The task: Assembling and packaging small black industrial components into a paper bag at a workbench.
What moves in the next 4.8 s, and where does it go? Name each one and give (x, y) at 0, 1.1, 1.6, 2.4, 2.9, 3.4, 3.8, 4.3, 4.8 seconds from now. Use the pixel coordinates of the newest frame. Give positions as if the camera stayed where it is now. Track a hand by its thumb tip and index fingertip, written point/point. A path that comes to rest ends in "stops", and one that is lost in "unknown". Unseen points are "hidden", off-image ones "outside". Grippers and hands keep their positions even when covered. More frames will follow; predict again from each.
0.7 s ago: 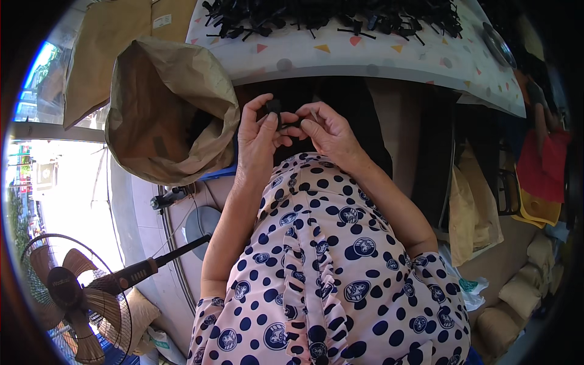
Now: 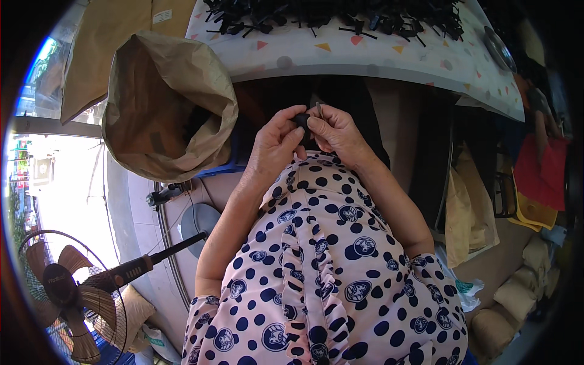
small black plastic component: (302, 120) (292, 122) (176, 111) hidden hidden hidden hidden hidden hidden
small black plastic component: (358, 32) (358, 32) (360, 32) (273, 108) (287, 119) (296, 128) (297, 126) (298, 121) (306, 129)
small metal trimming blade: (319, 110) hidden hidden hidden (301, 122) (303, 123) (304, 123) (306, 124) (322, 115)
left hand: (302, 132)/(304, 109) (295, 129)/(292, 113) (181, 113)/(174, 101) (289, 118)/(283, 90) (306, 127)/(296, 108) (304, 135)/(298, 121) (302, 133)/(299, 117) (293, 126)/(302, 105) (301, 139)/(310, 117)
right hand: (308, 119)/(305, 122) (300, 124)/(297, 131) (368, 37)/(376, 33) (304, 126)/(302, 125) (316, 121)/(309, 120) (305, 130)/(303, 133) (305, 126)/(301, 130) (313, 124)/(307, 122) (310, 132)/(306, 125)

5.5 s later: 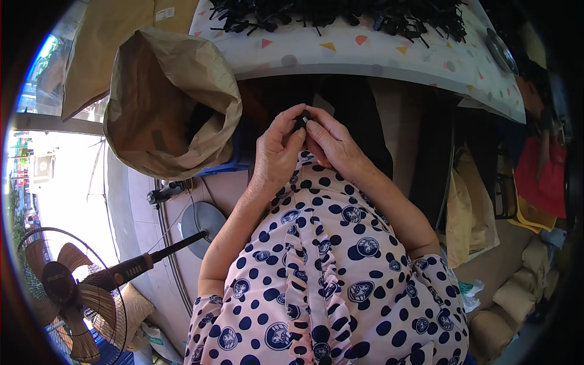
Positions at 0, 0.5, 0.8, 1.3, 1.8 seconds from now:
small black plastic component: (300, 121) (298, 123) (282, 112) hidden hidden
small black plastic component: hidden hidden hidden (375, 16) (311, 76)
small metal trimming blade: (306, 120) (303, 120) (299, 108) (386, 11) hidden
left hand: (301, 132)/(303, 108) (298, 131)/(301, 107) (278, 122)/(283, 101) (184, 115)/(183, 99) (307, 79)/(312, 72)
right hand: (310, 121)/(297, 113) (305, 122)/(294, 111) (301, 112)/(291, 110) (376, 9)/(373, 11) (330, 99)/(323, 90)

